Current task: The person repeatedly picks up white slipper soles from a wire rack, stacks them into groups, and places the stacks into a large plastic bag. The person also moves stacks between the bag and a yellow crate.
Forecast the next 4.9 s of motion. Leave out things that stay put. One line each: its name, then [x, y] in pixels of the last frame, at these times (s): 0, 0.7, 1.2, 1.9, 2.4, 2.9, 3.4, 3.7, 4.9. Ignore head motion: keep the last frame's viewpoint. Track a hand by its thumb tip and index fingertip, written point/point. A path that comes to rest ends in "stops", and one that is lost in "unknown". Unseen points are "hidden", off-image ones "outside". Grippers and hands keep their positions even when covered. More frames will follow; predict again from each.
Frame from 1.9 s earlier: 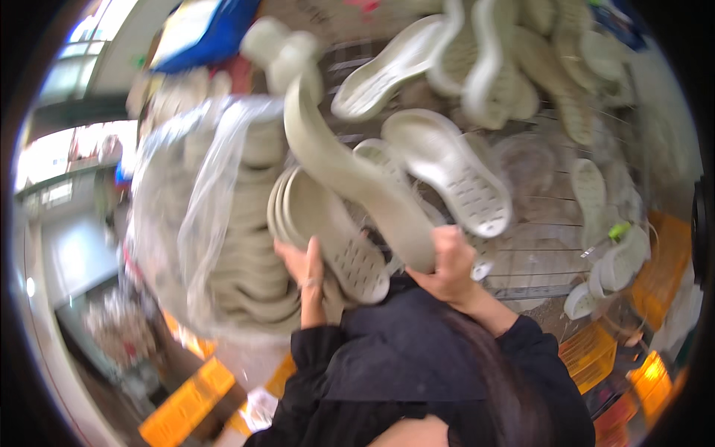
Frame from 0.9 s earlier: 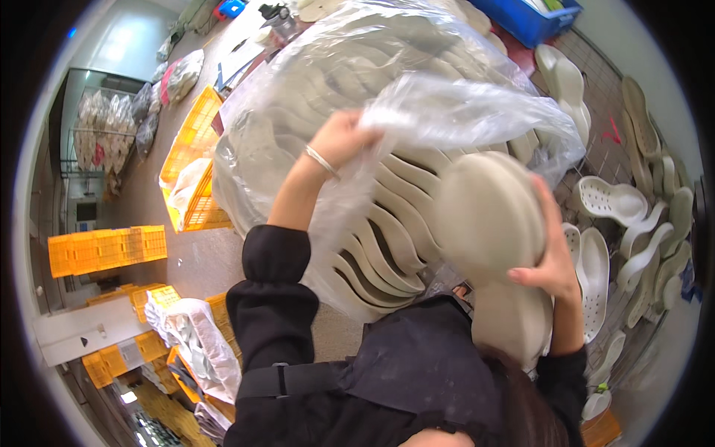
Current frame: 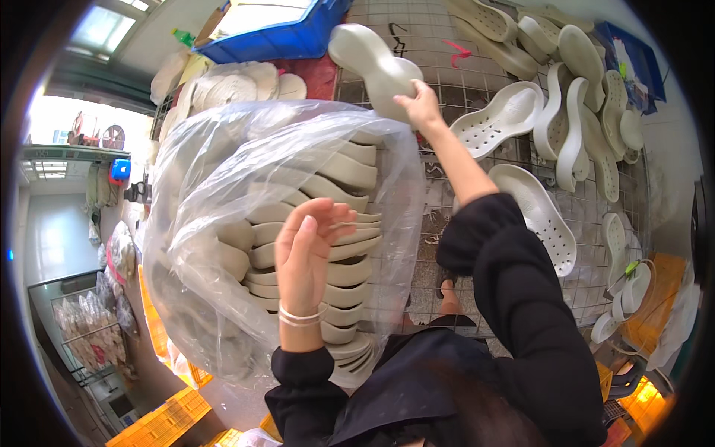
large clear plastic bag: [279, 240] [279, 240] [279, 240] [279, 240] [279, 240] [270, 249] [230, 244] [227, 242] [278, 237]
white slipper sole: [377, 69] [358, 231] [422, 261] [404, 271] [394, 282] [433, 260] [202, 196] hidden hidden
white slipper sole: [538, 218] [538, 218] [530, 220] [442, 268] [427, 267] [463, 237] [227, 185] hidden hidden
white slipper sole: [491, 233] [491, 233] [491, 233] [488, 262] [462, 255] [479, 226] [245, 169] hidden hidden
white slipper sole: [497, 118] [497, 118] [497, 118] [497, 118] [497, 118] [497, 118] [497, 118] [497, 118] [449, 186]
left hand: [294, 229]/[309, 203] [358, 217]/[375, 202] [420, 252]/[426, 248] [428, 275]/[389, 247] [381, 285]/[406, 261] [269, 248]/[210, 242] [119, 248]/[121, 235] [255, 273]/[215, 229] [450, 172]/[420, 143]
right hand: [398, 102]/[409, 90] [436, 163]/[416, 137] [544, 214]/[548, 217] [510, 266]/[500, 263] [491, 275]/[483, 256] [475, 299]/[504, 242] [258, 216]/[254, 142] [237, 229]/[219, 169] [516, 165]/[523, 151]

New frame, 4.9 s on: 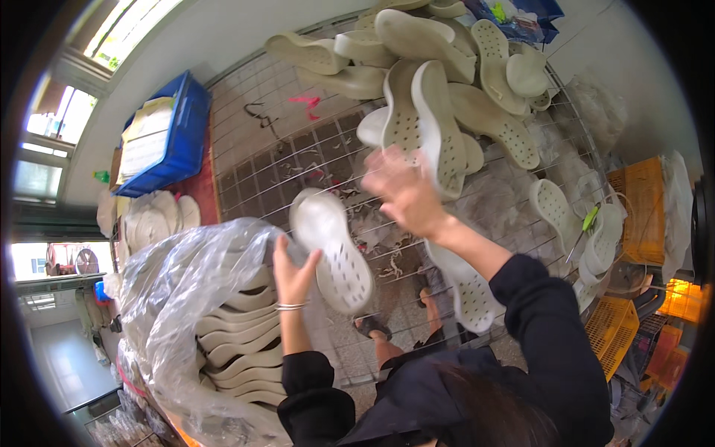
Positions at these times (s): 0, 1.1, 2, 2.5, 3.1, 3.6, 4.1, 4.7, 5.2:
white slipper sole: [400, 110] [390, 203] [319, 315] [309, 364] [314, 361] hidden hidden hidden hidden
white slipper sole: [439, 129] [416, 183] [323, 308] [322, 355] [327, 355] hidden hidden hidden hidden
white slipper sole: [422, 39] [422, 39] [364, 237] [345, 331] [354, 334] [429, 341] [531, 278] stops
white slipper sole: [495, 65] [495, 65] [495, 65] [495, 65] [495, 65] [495, 65] [495, 65] [495, 65] [412, 179]
white slipper sole: [527, 73] [527, 73] [527, 73] [527, 73] [527, 73] [527, 73] [527, 73] [434, 182] [417, 178]
left hand: [313, 247]/[282, 230] [353, 231]/[363, 212] [323, 334]/[322, 322] [347, 370]/[296, 364] [347, 361]/[321, 345] [392, 330]/[361, 304] [391, 267]/[404, 261] [319, 247]/[331, 235] [322, 243]/[334, 231]
right hand: [386, 201]/[382, 187] [429, 126]/[430, 89] [389, 212]/[375, 209] [370, 361]/[355, 341] [363, 361]/[364, 331] [437, 346]/[439, 291] [532, 173]/[538, 171] [483, 119]/[486, 95] [444, 65]/[450, 59]

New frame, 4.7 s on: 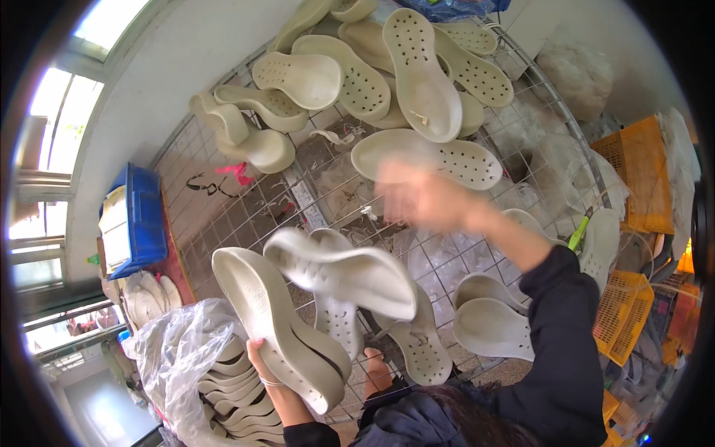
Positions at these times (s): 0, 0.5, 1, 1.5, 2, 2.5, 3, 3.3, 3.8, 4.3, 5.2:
large clear plastic bag: [201, 374] [201, 374] [201, 374] [201, 374] [201, 374] [201, 374] [201, 374] [201, 374] [178, 419] [182, 413] [221, 410]
white slipper sole: [422, 76] [324, 266] [320, 319] hidden hidden hidden hidden hidden hidden hidden hidden
white slipper sole: [341, 274] [329, 264] stops
white slipper sole: [374, 45] [374, 45] [381, 57] [283, 287] [296, 397] [275, 411] [273, 441] outside [152, 438] hidden hidden
white slipper sole: [297, 79] [297, 79] [297, 79] [297, 79] [287, 84] [273, 433] [294, 402] [278, 430] [178, 387] hidden hidden
white slipper sole: hidden hidden hidden hidden [308, 327] [308, 327] [308, 327] [308, 327] [308, 327] [308, 327] [292, 359]
left hand: [259, 338]/[274, 317] [260, 334]/[275, 313] [241, 345]/[256, 319] [297, 328]/[312, 312] [276, 413]/[283, 402] [307, 394]/[308, 390] [320, 403]/[312, 390] [264, 413]/[240, 404] [133, 397]/[135, 394] [152, 400]/[149, 390] [328, 359]/[319, 346]
right hand: [409, 159]/[410, 124] [359, 90]/[369, 76] [414, 61]/[423, 39] [372, 157]/[372, 130] [323, 89]/[335, 79] [272, 316]/[254, 331] [316, 397]/[304, 361] [309, 395]/[286, 356] [160, 390]/[152, 369] [179, 386]/[167, 378] [325, 344]/[306, 337]

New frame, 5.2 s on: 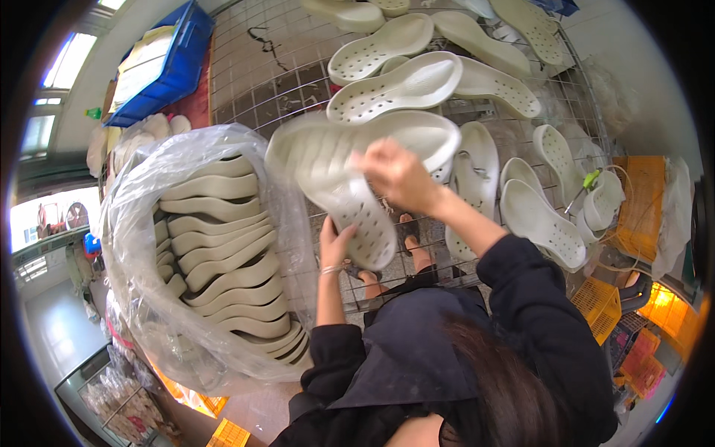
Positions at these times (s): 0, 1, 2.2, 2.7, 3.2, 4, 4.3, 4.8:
large clear plastic bag: [207, 257] [207, 257] [216, 273] [223, 298] [193, 259] stops
white slipper sole: [473, 190] [319, 256] [348, 228] [227, 376] hidden hidden hidden hidden
white slipper sole: [394, 88] [351, 107] [355, 237] [204, 370] hidden hidden hidden hidden
white slipper sole: [333, 192] [330, 248] [325, 270] [232, 408] hidden hidden hidden hidden
white slipper sole: [492, 86] [492, 86] [492, 86] [492, 86] [492, 86] [462, 165] [472, 159] [472, 159]
white slipper sole: hidden [413, 136] [413, 136] [413, 136] [376, 174] [448, 179] [450, 189] [450, 189]
white slipper sole: [380, 48] [380, 48] [380, 48] [380, 48] [380, 48] [363, 96] [383, 97] [383, 97]
white slipper sole: [345, 14] [345, 14] [345, 14] [345, 14] [345, 14] [345, 14] [325, 31] [308, 53]
white slipper sole: hidden hidden hidden hidden outside outside outside [284, 19]
left hand: [348, 229]/[339, 216] [285, 258]/[308, 241] [224, 331]/[200, 336] [313, 397]/[291, 391] [373, 185]/[364, 176] [453, 210]/[439, 192] [308, 77]/[306, 77] [276, 23]/[300, 27]
right hand: [382, 176]/[367, 159] [378, 127]/[368, 121] [399, 285]/[391, 222] [295, 361]/[260, 344] [410, 176]/[423, 131] [360, 71]/[352, 61] [336, 42]/[337, 21] [338, 20]/[334, 12]

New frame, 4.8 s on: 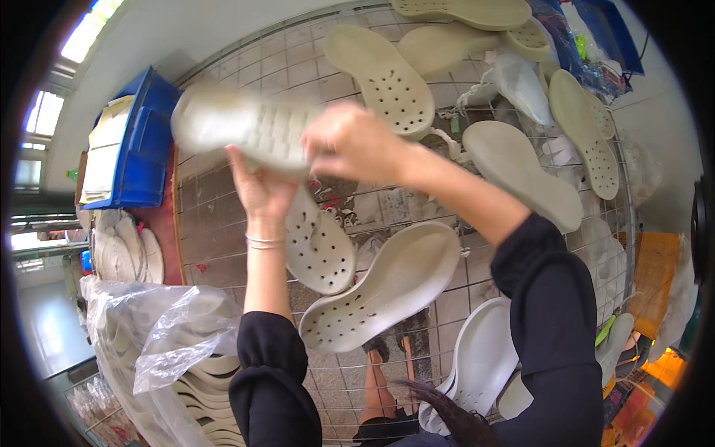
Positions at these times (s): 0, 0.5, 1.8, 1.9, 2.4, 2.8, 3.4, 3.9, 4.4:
large clear plastic bag: [168, 363] [168, 363] [168, 363] [168, 363] [168, 363] [168, 363] [206, 413] stops
white slipper sole: [380, 287] [380, 287] [380, 287] [380, 287] [380, 287] [380, 287] [380, 287] [337, 354] [444, 346]
white slipper sole: [251, 129] [355, 228] [394, 339] [369, 376] [286, 414] [306, 418] outside hidden hidden
white slipper sole: [445, 47] [461, 85] [367, 350] [344, 374] [302, 407] [312, 417] outside hidden hidden
white slipper sole: [464, 10] [464, 10] [327, 340] [299, 400] [318, 403] [335, 386] outside hidden hidden
white slipper sole: [584, 132] [584, 132] [565, 84] [513, 154] [340, 393] [354, 411] [201, 433] hidden hidden
left hand: [234, 146]/[277, 137] [324, 248]/[334, 226] [316, 380]/[329, 337] [316, 424]/[322, 381] [313, 412]/[277, 399] outside/[307, 435] outside outside [438, 374]/[439, 360]
right hand: [329, 139]/[324, 121] [455, 81]/[454, 71] [563, 142]/[584, 103] [530, 234]/[533, 140] [348, 416]/[345, 385] [314, 419]/[312, 393] outside/[170, 442] [343, 393]/[328, 393] [487, 355]/[495, 335]

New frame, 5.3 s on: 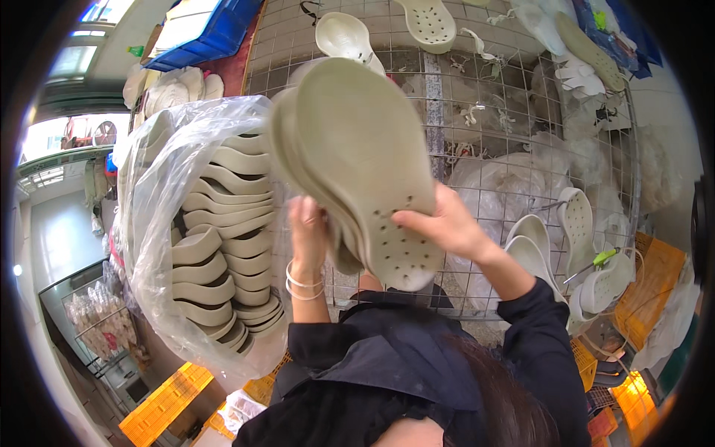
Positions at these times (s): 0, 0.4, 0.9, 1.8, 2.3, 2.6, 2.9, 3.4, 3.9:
large clear plastic bag: [201, 235] [201, 235] [201, 235] [184, 242] [220, 178] stops
white slipper sole: [324, 184] [334, 236] [330, 220] hidden hidden hidden hidden hidden hidden
white slipper sole: [349, 42] [349, 42] [349, 42] [349, 42] [349, 42] [349, 42] [349, 42] [361, 54] [400, 168]
white slipper sole: [369, 168] [387, 215] [379, 208] hidden hidden hidden hidden hidden hidden
white slipper sole: [429, 22] [429, 22] [429, 22] [429, 22] [429, 22] [429, 22] [429, 22] [429, 22] [423, 45]
white slipper sole: outside outside outside outside outside outside outside outside [368, 216]
white slipper sole: [590, 51] [590, 51] [590, 51] [590, 51] [590, 51] [587, 53] [528, 58] [339, 39] [381, 160]
left hand: [302, 196]/[326, 185] [319, 242]/[322, 235] [241, 233]/[223, 218] [208, 249]/[192, 226] [440, 199]/[445, 158] [506, 143]/[511, 113] [508, 79]/[505, 76] [325, 50]/[335, 58] [314, 190]/[333, 180]
right hand: [399, 222]/[393, 178] [385, 210]/[385, 168] [370, 281]/[385, 230] [210, 242]/[186, 218] [543, 71]/[546, 62] [589, 68]/[590, 62] [555, 64]/[548, 54] outside [437, 47]/[440, 51]

